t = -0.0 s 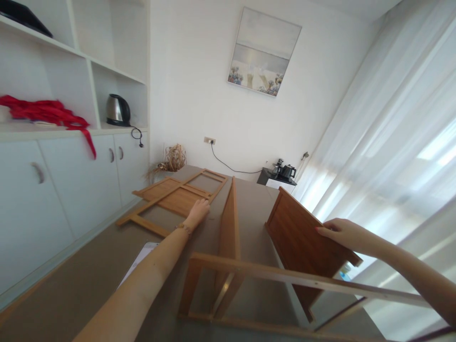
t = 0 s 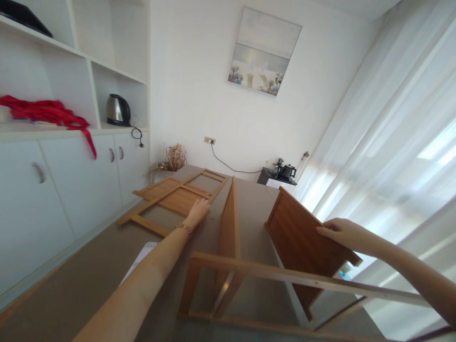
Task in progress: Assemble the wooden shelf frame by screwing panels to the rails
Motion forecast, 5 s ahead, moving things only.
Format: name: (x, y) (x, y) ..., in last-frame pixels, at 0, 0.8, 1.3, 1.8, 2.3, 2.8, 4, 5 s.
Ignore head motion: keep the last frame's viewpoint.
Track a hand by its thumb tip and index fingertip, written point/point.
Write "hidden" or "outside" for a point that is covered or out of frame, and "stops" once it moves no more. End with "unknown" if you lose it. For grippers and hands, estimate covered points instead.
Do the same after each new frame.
wooden shelf panel: (305, 245) (306, 246) (314, 246) (314, 236) (313, 226) (320, 236) (349, 253) (346, 251)
wooden side frame with long rails: (292, 276) (292, 276) (292, 276) (292, 276) (297, 266) (299, 267) (284, 264) (281, 261)
right hand: (314, 227)/(321, 239) (316, 234)/(327, 246) (327, 241)/(336, 253) unknown

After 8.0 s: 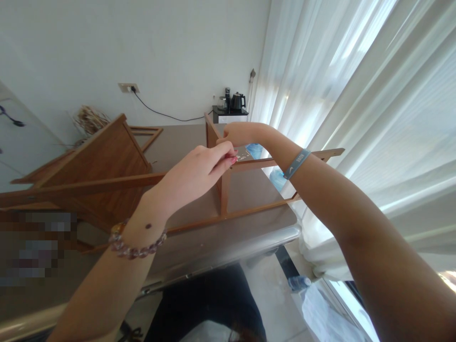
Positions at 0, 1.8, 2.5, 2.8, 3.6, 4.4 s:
metal hex key: hidden hidden (296, 197) (253, 219) (259, 218) hidden
right hand: (222, 147)/(233, 151) (214, 144)/(230, 154) (282, 193)/(291, 182) (252, 223)/(249, 221) (256, 217)/(253, 213) (238, 155)/(236, 161)

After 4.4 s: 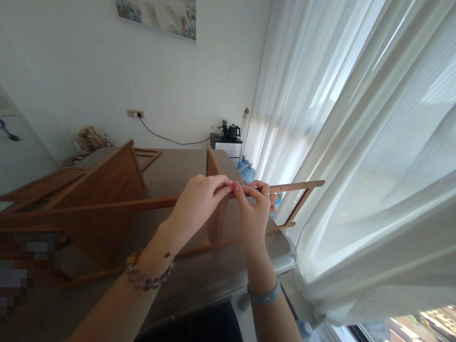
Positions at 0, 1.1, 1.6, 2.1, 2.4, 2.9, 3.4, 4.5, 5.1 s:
wooden shelf panel: (217, 209) (210, 169) (209, 168) (216, 203) (220, 205) (221, 210) stops
wooden side frame with long rails: (168, 202) (169, 201) (162, 203) (194, 195) (207, 194) stops
small metal screw: (237, 183) (258, 175) hidden hidden hidden hidden hidden hidden hidden
left hand: (233, 185)/(232, 190) (232, 188)/(233, 191) (232, 187)/(232, 196) (223, 194)/(237, 192) (226, 198)/(235, 189) (229, 201)/(234, 190) stops
right hand: (236, 183)/(234, 188) (266, 176)/(258, 176) (220, 155)/(208, 151) (221, 169)/(212, 176) (221, 172)/(216, 180) (219, 171)/(219, 179) (218, 170)/(216, 176) (219, 168)/(225, 180) (218, 172)/(220, 176)

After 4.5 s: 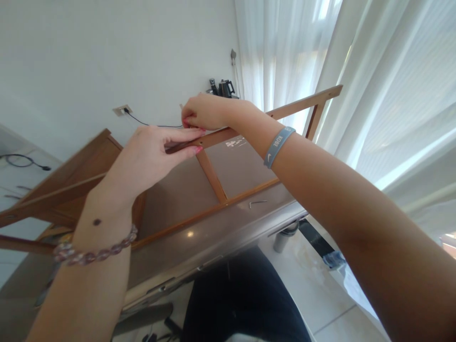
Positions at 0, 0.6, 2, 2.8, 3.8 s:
wooden shelf panel: (207, 166) (207, 167) (169, 118) (165, 120) (165, 120)
wooden side frame with long rails: (178, 147) (176, 147) (124, 173) (127, 173) (128, 172)
small metal screw: hidden hidden (219, 137) (192, 140) (194, 142)
right hand: (189, 119)/(202, 131) (191, 124)/(194, 128) (225, 155)/(224, 147) (201, 143)/(207, 147) (207, 150)/(209, 144)

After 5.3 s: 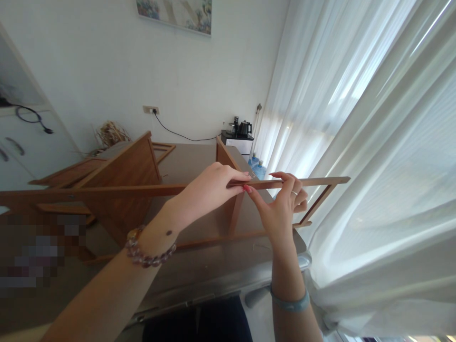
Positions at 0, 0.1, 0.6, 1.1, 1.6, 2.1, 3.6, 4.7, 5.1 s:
metal hex key: hidden hidden hidden hidden hidden hidden (262, 247) (275, 218) (254, 195)
right hand: (248, 185)/(270, 179) (249, 185)/(270, 176) (278, 199)/(285, 194) (269, 225)/(268, 213) (244, 209)/(248, 183) (256, 211)/(252, 183) (257, 246)/(258, 246) (280, 223)/(274, 213) (262, 202)/(258, 202)

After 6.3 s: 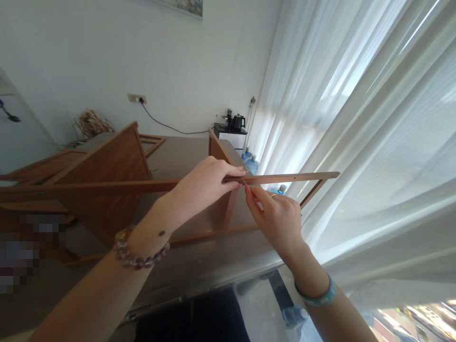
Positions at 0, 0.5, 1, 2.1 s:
metal hex key: (245, 185) (237, 192) (244, 186) (239, 174)
left hand: (243, 183)/(250, 174) (243, 182)/(246, 188) (244, 183)/(252, 183) unknown
right hand: (250, 192)/(254, 202) (247, 184)/(235, 201) (239, 187)/(247, 182) (243, 182)/(250, 191)

